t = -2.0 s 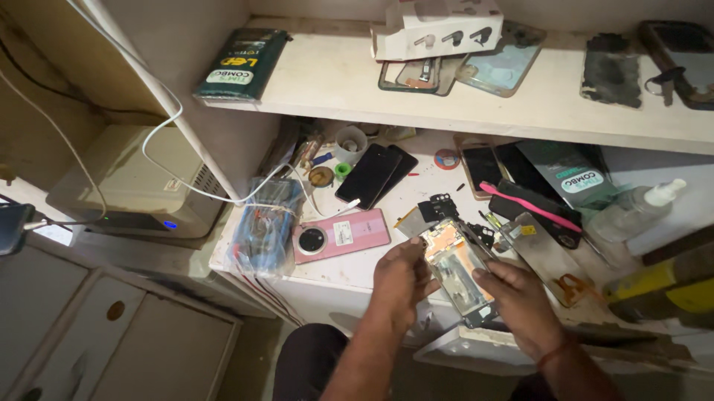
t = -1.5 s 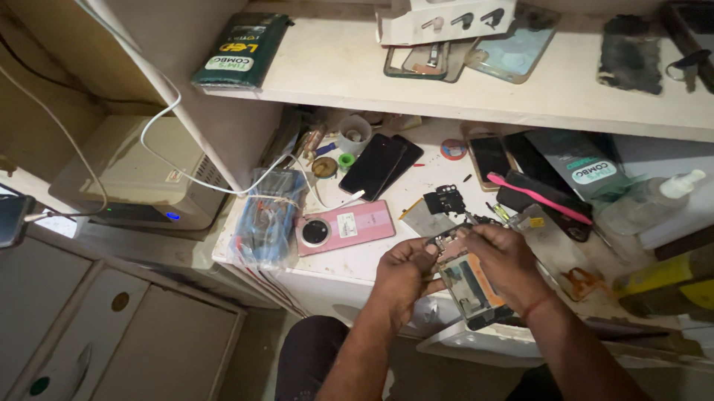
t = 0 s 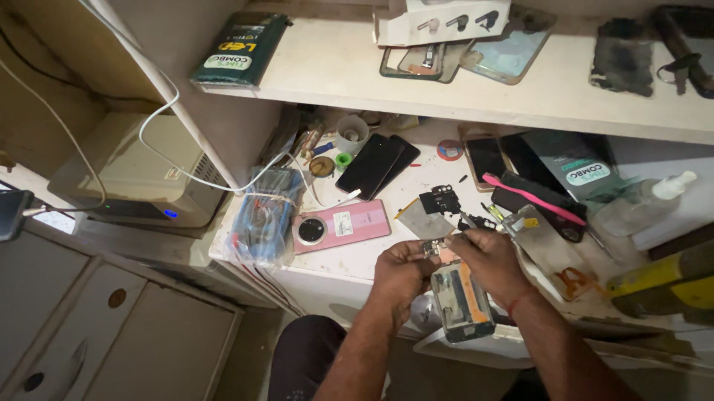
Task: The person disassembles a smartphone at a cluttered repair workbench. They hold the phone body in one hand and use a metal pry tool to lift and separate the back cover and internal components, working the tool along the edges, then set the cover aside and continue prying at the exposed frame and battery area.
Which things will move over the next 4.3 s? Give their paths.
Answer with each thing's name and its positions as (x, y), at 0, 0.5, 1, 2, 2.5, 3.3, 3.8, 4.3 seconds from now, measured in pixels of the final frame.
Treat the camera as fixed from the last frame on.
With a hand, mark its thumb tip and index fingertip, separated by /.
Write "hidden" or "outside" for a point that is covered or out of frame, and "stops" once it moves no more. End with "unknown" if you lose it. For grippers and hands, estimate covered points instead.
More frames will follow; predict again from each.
opened smartphone body with exposed circuit board: (460, 293) (459, 286) (458, 282) (447, 259) (443, 253) (448, 260) stops
left hand: (439, 259)/(436, 251) (436, 256)/(432, 250) (436, 259)/(430, 247) (415, 236)/(415, 234) (419, 237)/(417, 233) (422, 240)/(420, 231) (424, 241)/(423, 242) (422, 242)/(420, 239)
right hand: (452, 242)/(449, 250) (457, 256)/(450, 256) (459, 251)/(448, 246) (478, 269)/(473, 252) (458, 290)/(462, 271) (481, 266)/(483, 264) (480, 269)/(480, 261) (522, 263)/(531, 248)

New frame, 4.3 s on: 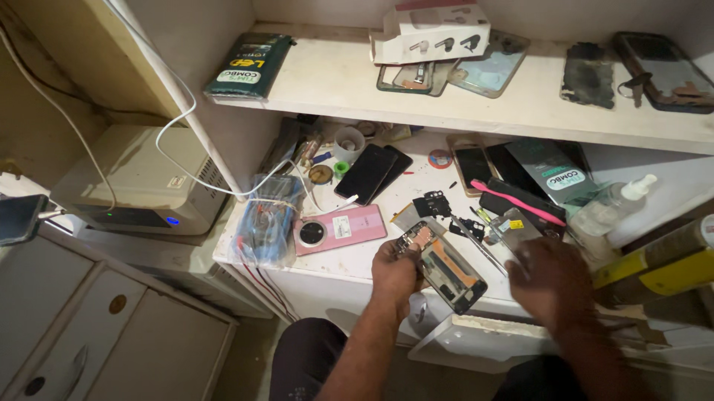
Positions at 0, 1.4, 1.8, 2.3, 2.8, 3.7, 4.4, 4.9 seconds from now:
opened smartphone body with exposed circuit board: (444, 265) (443, 264) (422, 271) (403, 297) (411, 299) (411, 303) (431, 307) (449, 301)
phone display panel with orange flex cable: (524, 233) (563, 233) (575, 289) (515, 306) (507, 319) (456, 335) (466, 342) (503, 354)
left hand: (415, 246)/(413, 244) (415, 244)/(416, 243) (388, 245)/(405, 242) (384, 248)/(414, 235) (391, 249)/(418, 233) (402, 248)/(427, 242) (416, 253)/(436, 244) (428, 257)/(445, 253)
right hand: (509, 264)/(517, 250) (584, 248)/(570, 243) (565, 293)/(548, 293) (520, 308)/(504, 308) (517, 317)/(501, 309) (484, 340)/(478, 323) (485, 333)/(471, 315) (497, 315)/(475, 331)

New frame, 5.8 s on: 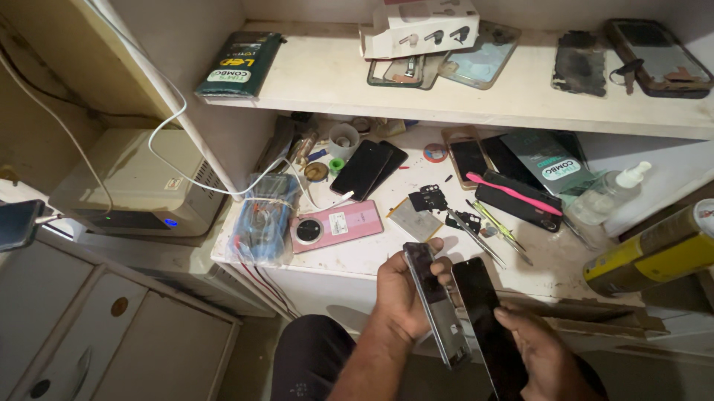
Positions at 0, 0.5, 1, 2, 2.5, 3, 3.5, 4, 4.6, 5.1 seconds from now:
opened smartphone body with exposed circuit board: (435, 304) (436, 306) (434, 304) (433, 319) (452, 316) (439, 283) (438, 266) (442, 269) (446, 268) (453, 263)
phone display panel with orange flex cable: (489, 326) (488, 330) (492, 331) (461, 320) (474, 321) (465, 287) (461, 262) (468, 259) (466, 244) (484, 244)
left hand: (417, 253)/(439, 243) (415, 253)/(437, 242) (413, 253)/(436, 243) (414, 262)/(433, 254) (430, 262)/(446, 256) (424, 230)/(438, 225) (412, 231)/(427, 227) (412, 223)/(432, 225) (412, 222)/(437, 226) (414, 226)/(434, 231)
right hand: (507, 314)/(484, 304) (499, 313)/(473, 315) (510, 318)/(488, 315) (481, 309)/(470, 306) (489, 315)/(459, 324) (483, 275)/(476, 269) (472, 254)/(475, 262) (484, 243)/(480, 248) (484, 232)/(474, 238) (498, 239)/(483, 237)

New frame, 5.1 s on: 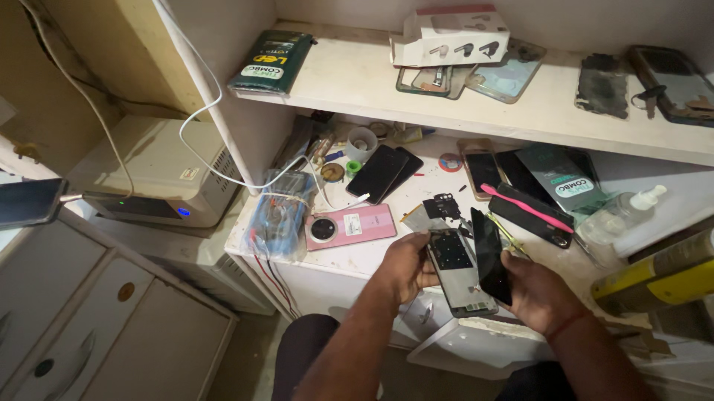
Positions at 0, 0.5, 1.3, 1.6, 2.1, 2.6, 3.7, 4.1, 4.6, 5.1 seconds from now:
opened smartphone body with exposed circuit board: (460, 273) (455, 274) (448, 277) (447, 278) (448, 281) (445, 284) hidden hidden hidden hidden
phone display panel with orange flex cable: (491, 256) (492, 280) (466, 267) (474, 273) (467, 268) (468, 278) (463, 277) stops
left hand: (422, 234)/(442, 239) (424, 231)/(446, 237) (426, 230)/(446, 236) (427, 230)/(447, 235) (431, 233)/(447, 237) (431, 234)/(447, 238) (440, 244)/(446, 233) stops
right hand: (506, 252)/(490, 249) (509, 266)/(488, 267) (485, 257)/(483, 265) (495, 265)/(488, 274) (489, 261)/(483, 270) (488, 269)/(483, 284) (477, 267)/(480, 276) (480, 270)/(484, 271) (483, 317)/(492, 297) (479, 313)/(486, 301)

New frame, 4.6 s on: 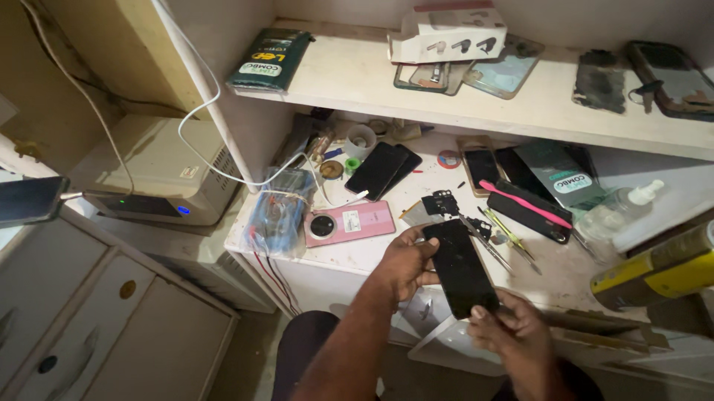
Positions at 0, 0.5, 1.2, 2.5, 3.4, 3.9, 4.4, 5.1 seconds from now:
left hand: (436, 240)/(440, 233) (435, 241)/(439, 232) (412, 230)/(433, 224) (431, 248)/(427, 223) (425, 264)/(412, 246) (437, 281)/(443, 275) (440, 275)/(440, 256) (440, 261)/(439, 247)
right hand: (482, 313)/(492, 293) (478, 310)/(485, 297) (501, 293)/(497, 272) (482, 269)/(484, 260) (480, 270)/(481, 263) (480, 271)/(478, 261) (479, 271)/(478, 263) (480, 285)/(489, 258)

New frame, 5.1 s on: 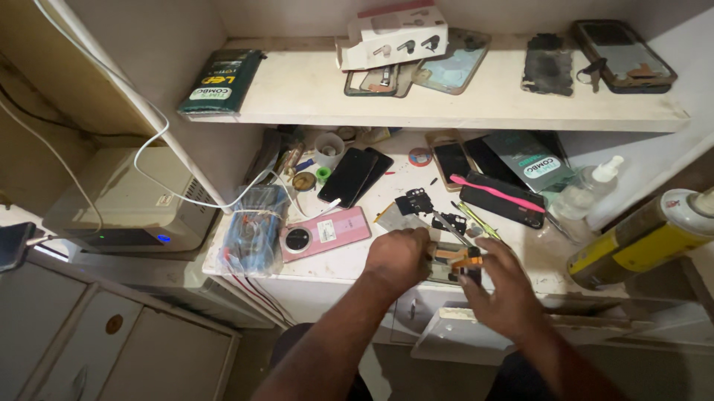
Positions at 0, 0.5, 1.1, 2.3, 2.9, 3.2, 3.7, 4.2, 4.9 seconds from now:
opened smartphone body with exposed circuit board: (444, 264) (445, 264) (446, 263) (439, 264) (436, 263) (429, 263) (424, 263) (420, 264) (418, 266)
left hand: (424, 258)/(422, 245) (425, 256)/(424, 245) (425, 256)/(421, 246) (409, 282)/(410, 249) (411, 281)/(413, 253) (410, 281)/(399, 243) stops
right hand: (466, 278)/(471, 250) (462, 287)/(461, 269) (469, 291)/(450, 271) (461, 295)/(464, 259) (455, 301)/(448, 280) (437, 300)/(419, 267) (429, 297)/(418, 269) (427, 293)/(417, 263) (429, 296)/(422, 274)

